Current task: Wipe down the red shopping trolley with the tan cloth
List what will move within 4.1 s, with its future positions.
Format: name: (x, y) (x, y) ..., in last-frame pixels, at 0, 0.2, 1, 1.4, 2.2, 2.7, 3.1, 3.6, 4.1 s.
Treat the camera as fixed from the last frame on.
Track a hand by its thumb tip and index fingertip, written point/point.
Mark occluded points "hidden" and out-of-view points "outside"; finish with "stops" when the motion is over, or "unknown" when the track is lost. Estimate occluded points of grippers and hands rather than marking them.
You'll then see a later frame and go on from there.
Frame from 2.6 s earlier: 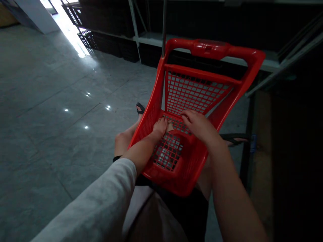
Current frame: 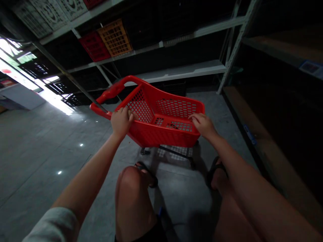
red shopping trolley: (156, 120) (157, 118) (158, 116) (155, 116) (149, 112) (150, 112) (148, 114) (154, 114) (152, 114)
tan cloth: (193, 120) (184, 125) (183, 121) (171, 125) (152, 122) (156, 122) (144, 121) (193, 117) (185, 119)
left hand: (132, 113)/(131, 113) (149, 114)/(147, 117) (146, 117)/(144, 113) (149, 118)/(144, 120) (125, 116)/(125, 111) (124, 117)/(126, 114) (131, 121)/(119, 107) (160, 122)/(163, 115) (161, 121)/(163, 117)
right hand: (192, 119)/(187, 120) (182, 124)/(180, 125) (186, 123)/(184, 115) (172, 128)/(170, 118) (154, 124)/(149, 115) (155, 123)/(154, 116) (147, 125)/(142, 117) (195, 118)/(193, 111) (188, 118)/(185, 114)

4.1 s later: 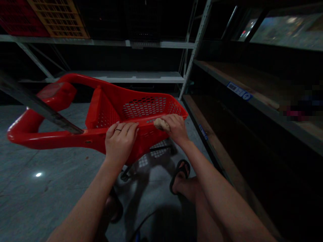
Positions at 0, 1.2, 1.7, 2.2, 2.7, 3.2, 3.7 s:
red shopping trolley: (124, 121) (122, 123) (117, 122) (113, 123) stops
tan cloth: (161, 124) (182, 116) (177, 127) (161, 147) (165, 117) (163, 128) (156, 140)
left hand: (137, 130)/(139, 125) (134, 129)/(139, 124) (134, 130)/(140, 123) (134, 130)/(140, 125) (134, 131)/(141, 124) (132, 132)/(136, 127) (131, 134)/(137, 126)
right hand: (165, 124)/(161, 120) (180, 121)/(184, 116) (174, 127)/(177, 124) (162, 135)/(164, 134) (160, 123)/(164, 115) (160, 136)/(156, 133) (157, 139)/(159, 135)

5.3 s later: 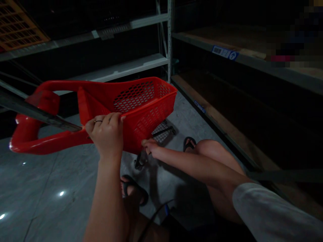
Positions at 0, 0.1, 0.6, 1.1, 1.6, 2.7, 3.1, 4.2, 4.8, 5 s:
red shopping trolley: (121, 114) (121, 114) (117, 115) (119, 114) (125, 111) (98, 118) (90, 117) (107, 109) (110, 109) (110, 109)
tan cloth: hidden hidden (139, 114) (135, 112) (159, 97) (108, 114) (118, 103) (135, 119) (137, 136) (119, 125)
left hand: (123, 117)/(123, 116) (121, 119)/(124, 114) (112, 122)/(116, 117) (113, 122)/(113, 117) (120, 117)/(123, 111) (85, 131)/(80, 127) (89, 130)/(86, 124) (101, 119)/(102, 114) (86, 135)/(64, 120) (87, 134)/(63, 119)

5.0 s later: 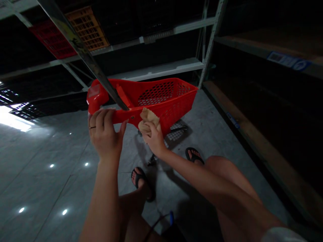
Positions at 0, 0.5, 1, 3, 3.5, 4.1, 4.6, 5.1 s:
red shopping trolley: (149, 106) (149, 106) (147, 106) (149, 125) (149, 136) (181, 142) (189, 144) (195, 136)
tan cloth: (148, 121) (155, 116) (161, 111) (240, 3) (225, 87) (258, 107) (298, 186) outside
left hand: (128, 123)/(117, 108) (134, 120)/(124, 106) (138, 119)/(125, 108) (188, 144)/(181, 141) (205, 151)/(200, 145) (147, 136)/(150, 124) (160, 139)/(158, 125) (153, 127)/(147, 136)

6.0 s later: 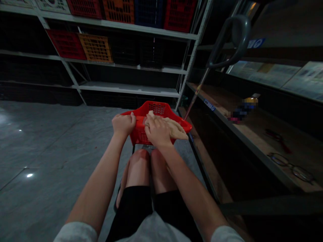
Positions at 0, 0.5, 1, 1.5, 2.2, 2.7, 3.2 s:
red shopping trolley: (151, 124) (155, 123) (154, 121) (157, 123) (150, 119) (147, 120) (140, 120)
tan cloth: (171, 128) (190, 131) (176, 124) (187, 128) (168, 119) (167, 119) (170, 122)
left hand: (132, 114)/(128, 120) (141, 116)/(138, 122) (147, 116)/(144, 123) (146, 116)/(141, 123) (139, 119)/(140, 121) (145, 120)/(146, 127) (171, 118)/(171, 120)
right hand: (148, 125)/(148, 115) (184, 120)/(180, 122) (154, 118)/(149, 115) (182, 121)/(179, 118) (157, 116)/(155, 111) (164, 116)/(159, 112) (174, 118)/(167, 115)

